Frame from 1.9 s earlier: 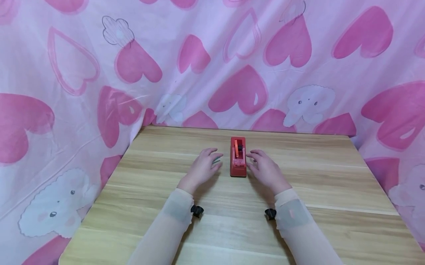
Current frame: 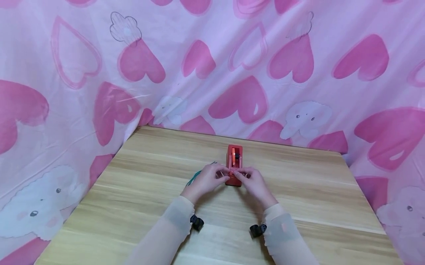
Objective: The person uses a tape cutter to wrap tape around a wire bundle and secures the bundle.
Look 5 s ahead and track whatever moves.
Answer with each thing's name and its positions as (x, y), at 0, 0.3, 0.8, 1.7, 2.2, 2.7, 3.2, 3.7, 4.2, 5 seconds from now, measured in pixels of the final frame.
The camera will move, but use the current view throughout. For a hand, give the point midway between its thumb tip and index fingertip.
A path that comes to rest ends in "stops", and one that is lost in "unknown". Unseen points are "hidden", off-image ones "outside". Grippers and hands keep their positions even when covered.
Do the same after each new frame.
clear tape strip: hidden (232, 170) (231, 170) (232, 169) (233, 173) (235, 176) stops
left hand: (231, 176) (231, 176) (231, 177) (231, 175) (231, 174) (231, 174) (232, 173) (230, 173) (205, 166) (198, 174)
right hand: (235, 172) (233, 171) (233, 171) (235, 171) (235, 176) (236, 182) (236, 187) stops

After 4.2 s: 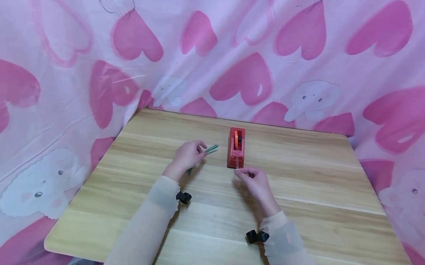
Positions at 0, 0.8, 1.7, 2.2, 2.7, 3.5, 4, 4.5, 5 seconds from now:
green wire bundle: (203, 154) (200, 156) (201, 157) (199, 156) (199, 157) (195, 160) (199, 163) (206, 166) (216, 167)
left hand: (207, 152) (199, 159) (199, 161) (197, 161) (196, 160) (192, 162) (197, 166) (203, 168) (213, 169)

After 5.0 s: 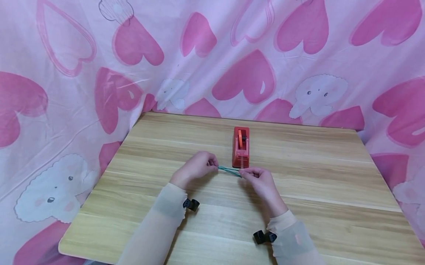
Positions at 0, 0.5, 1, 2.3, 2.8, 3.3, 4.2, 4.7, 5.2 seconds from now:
green wire bundle: (220, 168) (230, 168) (238, 169) stops
left hand: (218, 169) (228, 170) (237, 170) stops
right hand: (242, 172) (241, 172) (241, 173) (250, 172) (251, 157) (247, 165) (243, 171) stops

